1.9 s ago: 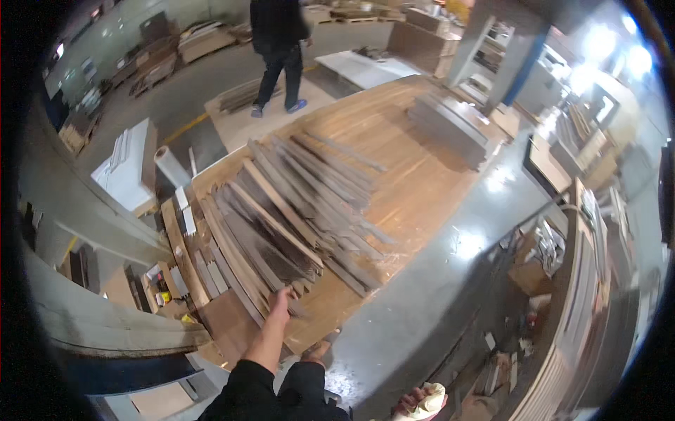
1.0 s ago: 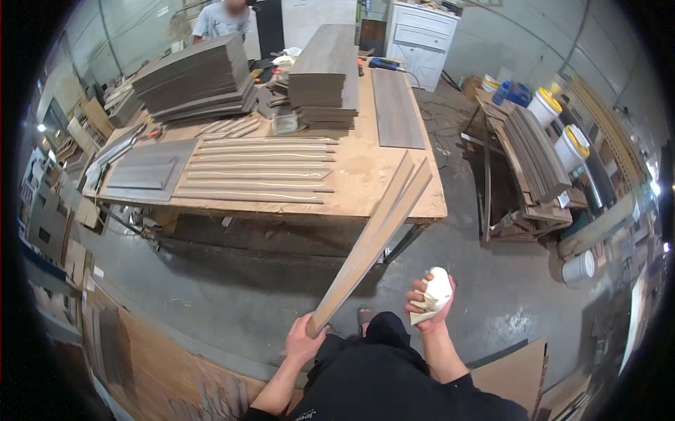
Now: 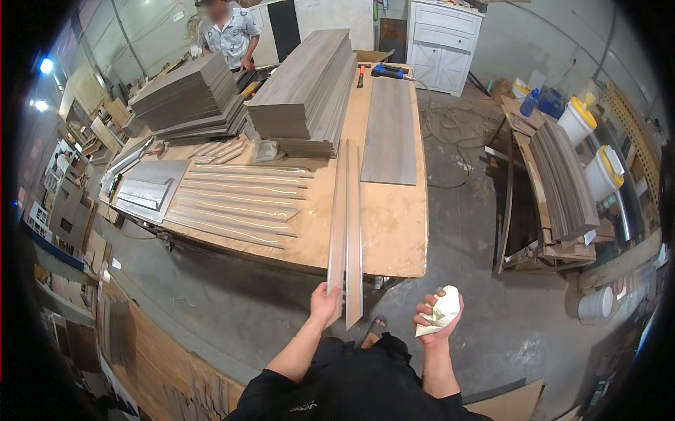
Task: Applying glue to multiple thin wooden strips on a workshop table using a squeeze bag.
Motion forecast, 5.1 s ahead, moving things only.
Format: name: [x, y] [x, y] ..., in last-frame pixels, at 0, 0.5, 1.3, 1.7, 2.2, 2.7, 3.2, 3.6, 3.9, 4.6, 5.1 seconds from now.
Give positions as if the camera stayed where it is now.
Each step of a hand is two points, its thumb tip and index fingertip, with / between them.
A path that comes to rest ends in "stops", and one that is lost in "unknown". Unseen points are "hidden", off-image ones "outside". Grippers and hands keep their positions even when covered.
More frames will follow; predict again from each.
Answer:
white glue squeeze bag: [442, 310] [435, 308] [413, 285] [362, 249] [315, 282] [331, 237] [345, 189] [361, 157] [362, 140] [373, 222] [332, 286]
left hand: [338, 283]/[339, 285] [347, 285]/[329, 267] [344, 297]/[328, 270] [295, 316]/[283, 309] [346, 368]/[350, 372] [345, 370]/[356, 371] [340, 371]/[347, 371] [334, 370]/[340, 369] [329, 364]/[337, 365] [336, 355]/[342, 356] [356, 369]/[364, 368]
right hand: [460, 294]/[445, 294] [453, 292]/[437, 291] [435, 270]/[413, 268] [356, 240]/[361, 230] [307, 287]/[310, 281] [321, 235]/[324, 233] [339, 180]/[341, 181] [355, 149]/[359, 150] [356, 131]/[361, 133] [369, 203]/[365, 209] [323, 289]/[325, 284]

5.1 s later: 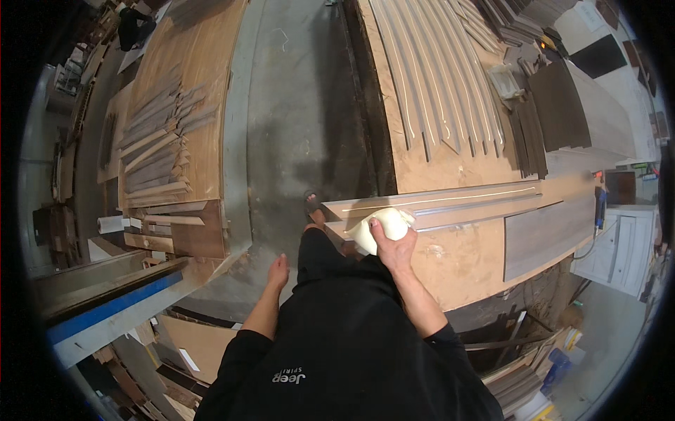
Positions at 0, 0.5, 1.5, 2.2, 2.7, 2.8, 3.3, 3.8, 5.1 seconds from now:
white glue squeeze bag: [380, 228] [440, 227] [535, 219] [495, 271] [407, 272] [397, 278] hidden hidden hidden
left hand: [282, 252]/[286, 258] [286, 245]/[291, 251] [279, 232]/[282, 239] [286, 221]/[288, 229] [279, 139]/[279, 144] [299, 92]/[301, 96] outside [472, 332]/[506, 336] [541, 87]/[548, 91]
right hand: [372, 220]/[378, 217] [441, 215]/[442, 215] [546, 212]/[543, 214] [515, 272]/[510, 255] [431, 269]/[425, 255] [422, 277]/[418, 264] [411, 364]/[413, 354] [381, 355]/[390, 351] [347, 330]/[356, 315]

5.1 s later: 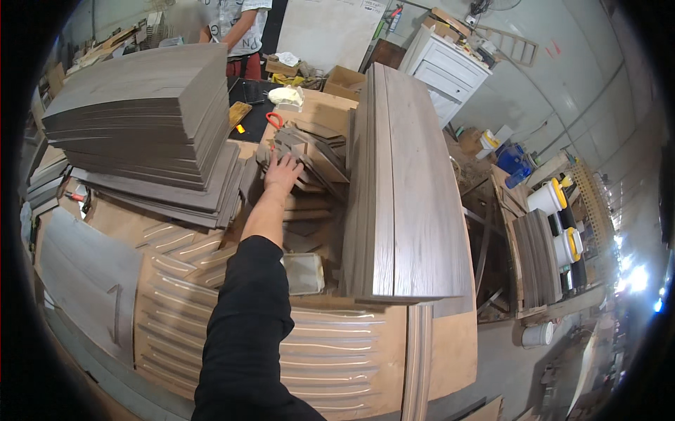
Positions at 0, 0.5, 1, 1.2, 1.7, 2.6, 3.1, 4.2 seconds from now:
white glue squeeze bag: hidden outside outside outside outside [506, 402] [518, 372] [522, 352]
bunch of short mitered wooden strips: [285, 161] [283, 166] [279, 320] [380, 384] [430, 357] [442, 356] [445, 361] [434, 355]
left hand: [292, 172]/[298, 163] [276, 183]/[277, 165] [298, 352]/[303, 326] [395, 399]/[394, 390] [446, 360]/[432, 342] [447, 357]/[447, 346] [461, 354]/[460, 340] [445, 370]/[444, 359]
right hand: outside outside outside/[478, 415] outside/[483, 418] outside [515, 396]/[515, 394] [526, 364]/[525, 361] [531, 344]/[525, 346]

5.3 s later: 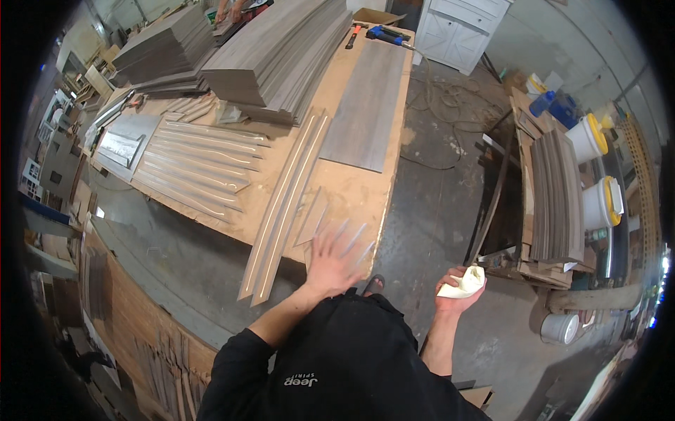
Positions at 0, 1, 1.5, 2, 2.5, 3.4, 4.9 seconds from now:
white glue squeeze bag: [465, 283] [445, 255] [371, 218] [357, 226] [371, 194] [340, 214] [327, 198]
left hand: [355, 264]/[353, 237] [357, 241]/[336, 217] [301, 276]/[288, 267] [325, 301]/[314, 299] [342, 337]/[339, 341] [344, 332]/[345, 334] [343, 326]/[347, 329]
right hand: [482, 277]/[474, 268] [473, 239]/[449, 229] [368, 208]/[369, 203] [348, 224]/[350, 221] [363, 186]/[364, 186] [330, 211]/[331, 205] [316, 194]/[318, 190]

